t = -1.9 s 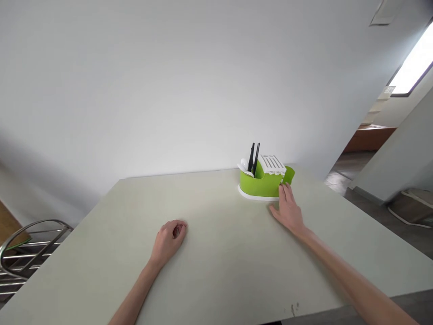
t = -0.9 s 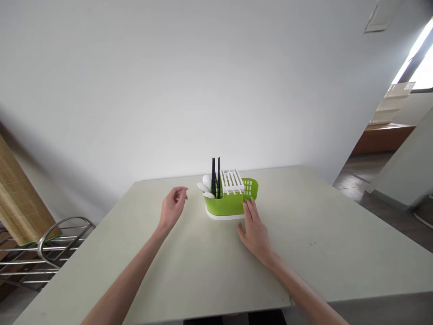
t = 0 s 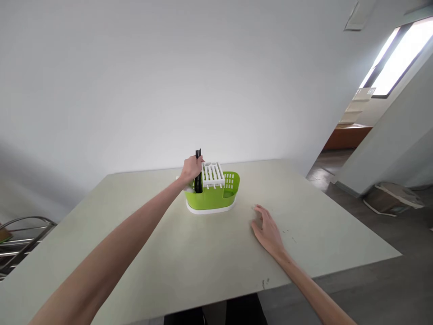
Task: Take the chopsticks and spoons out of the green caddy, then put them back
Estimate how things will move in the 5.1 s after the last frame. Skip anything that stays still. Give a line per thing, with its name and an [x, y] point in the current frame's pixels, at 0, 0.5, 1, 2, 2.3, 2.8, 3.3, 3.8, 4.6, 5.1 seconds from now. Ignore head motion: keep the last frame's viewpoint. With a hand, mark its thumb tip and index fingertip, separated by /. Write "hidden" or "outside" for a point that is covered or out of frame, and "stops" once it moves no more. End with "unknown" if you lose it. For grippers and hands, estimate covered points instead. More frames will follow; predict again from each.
bundle of black chopsticks: [198, 172] [133, 156] [88, 241] [82, 268] [107, 251] stops
white plastic spoon: hidden [186, 192] [186, 192] [186, 192] [186, 192] [189, 192] [140, 160] [141, 223] [135, 231] [134, 242]
left hand: [204, 157]/[203, 165] [101, 133]/[113, 135] [118, 195]/[116, 200] [135, 213]/[133, 208] [138, 204]/[135, 194] [182, 193]/[195, 192] [119, 157]/[121, 153] [132, 209]/[133, 211] [139, 212]/[144, 210] [150, 197]/[152, 192]

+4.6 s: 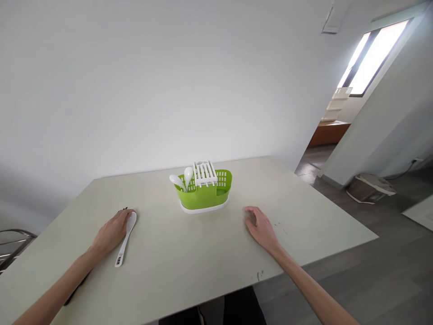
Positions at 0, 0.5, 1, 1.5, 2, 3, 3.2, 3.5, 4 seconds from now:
white plastic spoon: [126, 237] [124, 248] stops
white plastic spoon: [178, 182] [178, 182] [178, 182] [170, 176] [129, 231] [122, 242] [146, 223] stops
white plastic spoon: [188, 176] [188, 176] [188, 176] [188, 176] [188, 176] [188, 176] [188, 176] [189, 176] [164, 163]
left hand: [130, 218]/[135, 215] [141, 200]/[143, 195] [181, 177]/[178, 180] [157, 160]/[164, 165] [149, 198]/[146, 202] [153, 218]/[149, 217] [162, 208]/[154, 201] [191, 180]/[183, 182] [163, 163]/[161, 168]

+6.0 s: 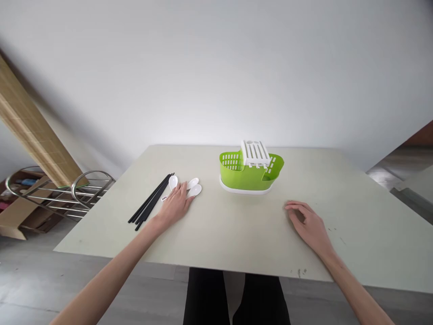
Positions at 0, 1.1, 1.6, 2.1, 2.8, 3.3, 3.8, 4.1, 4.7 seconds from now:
green utensil caddy: [249, 173] [245, 174] [213, 162] [184, 156] stops
white plastic spoon: [192, 192] [177, 201] stops
left hand: [192, 196]/[190, 184] [207, 215]/[207, 197] [204, 211]/[197, 194] [201, 212]/[206, 202] [205, 215]/[210, 208] [208, 218]/[209, 204] [206, 220]/[209, 208] [207, 221]/[209, 210] [196, 232]/[200, 218]
right hand: [290, 212]/[285, 211] [255, 193]/[260, 175] [221, 176]/[224, 164] [195, 169]/[194, 156] [268, 215]/[267, 198] [268, 219]/[266, 200] [269, 222]/[266, 203] stops

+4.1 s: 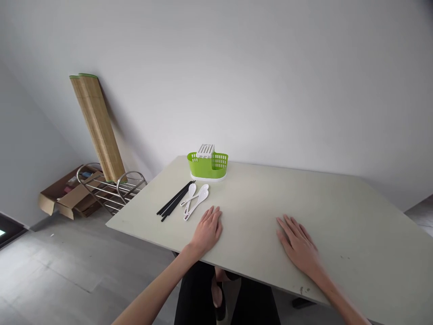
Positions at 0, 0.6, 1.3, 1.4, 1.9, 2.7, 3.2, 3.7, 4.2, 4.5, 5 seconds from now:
green utensil caddy: [208, 166] [208, 166] [208, 166] [208, 166] [216, 168] [269, 176] [273, 173] stops
bundle of black chopsticks: [175, 200] [175, 200] [175, 200] [175, 200] [175, 200] [175, 200] [175, 200] [175, 200] [175, 200] [175, 200] [183, 192]
white plastic spoon: [190, 197] [190, 197] [190, 197] [190, 197] [190, 197] [190, 197] [195, 187] [211, 187] [265, 202] [280, 203] [276, 217]
white plastic spoon: [197, 194] [197, 194] [197, 194] [197, 194] [197, 194] [197, 194] [204, 186] [222, 185] [280, 201] [291, 201] [283, 212]
white plastic spoon: [198, 203] [198, 203] [198, 203] [198, 203] [198, 203] [198, 203] [201, 195] [221, 192] [279, 210] [291, 212] [286, 224]
left hand: [220, 223]/[223, 214] [210, 230]/[215, 219] [211, 229]/[215, 216] [212, 228]/[216, 215] [213, 224]/[218, 212] [207, 214]/[210, 205] [198, 207]/[203, 194] [220, 204]/[222, 193] [283, 226]/[282, 213] [295, 233]/[301, 216] [187, 195]/[190, 183]
right hand: [278, 235]/[277, 219] [281, 234]/[280, 219] [235, 195]/[234, 178] [224, 186]/[223, 169] [234, 183]/[227, 171] [289, 197]/[285, 179] [317, 229]/[326, 210] [326, 229]/[332, 213] [326, 228]/[328, 215] [326, 228]/[326, 217] [314, 221]/[315, 214]

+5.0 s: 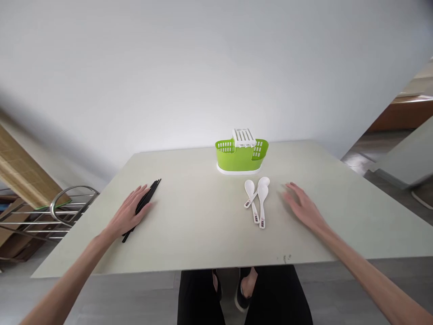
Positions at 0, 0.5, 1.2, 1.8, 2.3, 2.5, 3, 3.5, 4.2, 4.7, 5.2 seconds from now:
bundle of black chopsticks: [144, 202] [166, 203] [211, 213] stops
white plastic spoon: [252, 199] [251, 193] [263, 195] [263, 200] stops
white plastic spoon: [257, 192] [263, 183] [267, 183] [267, 187] stops
white plastic spoon: [262, 203] [264, 194] [275, 204] stops
pair of black chopsticks: hidden hidden hidden [202, 213] [202, 213] [196, 215] [186, 212] [191, 195] [204, 187] [216, 182] [216, 123]
left hand: [150, 205]/[151, 188] [173, 210]/[173, 194] [215, 207]/[212, 190] [205, 207]/[202, 191] [202, 208]/[202, 193] [198, 210]/[199, 199] [189, 206]/[188, 211] [191, 195]/[192, 201] [204, 180]/[203, 185] [218, 177]/[215, 186] [220, 122]/[214, 128]
right hand: [285, 194]/[284, 186] [249, 207]/[244, 196] [266, 207]/[257, 201] [278, 196]/[275, 184] [251, 166]/[249, 156] [253, 172]/[250, 162] [260, 177]/[256, 161] [257, 193]/[248, 188] [219, 207]/[213, 221] [232, 205]/[219, 207] [308, 192]/[307, 187]

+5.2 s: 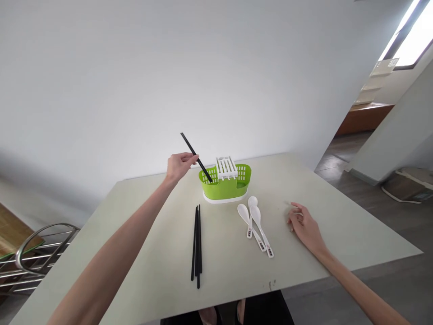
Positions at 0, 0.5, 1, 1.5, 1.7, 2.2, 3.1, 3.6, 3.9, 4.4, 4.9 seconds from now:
pair of black chopsticks: [196, 157] [212, 164] stops
pair of black chopsticks: hidden hidden hidden hidden [195, 244] [192, 243] [180, 201] [209, 221] [207, 225] [212, 220] [195, 159]
left hand: [200, 155]/[196, 159] [215, 166]/[211, 167] [194, 169]/[192, 168] [195, 227]/[191, 231] [194, 227]/[191, 231] [190, 231]/[189, 230] [179, 196]/[178, 196] [205, 216]/[207, 216] [202, 219]/[205, 218] [205, 211]/[208, 212] [196, 151]/[193, 153]
right hand: [290, 211]/[290, 205] [286, 213]/[285, 207] [286, 214]/[285, 210] [287, 215]/[287, 212] [287, 215]/[287, 212] [287, 216]/[287, 213] [285, 216]/[285, 214] [229, 240]/[227, 253] [229, 243]/[220, 247] [234, 239]/[222, 239] [289, 214]/[286, 212]

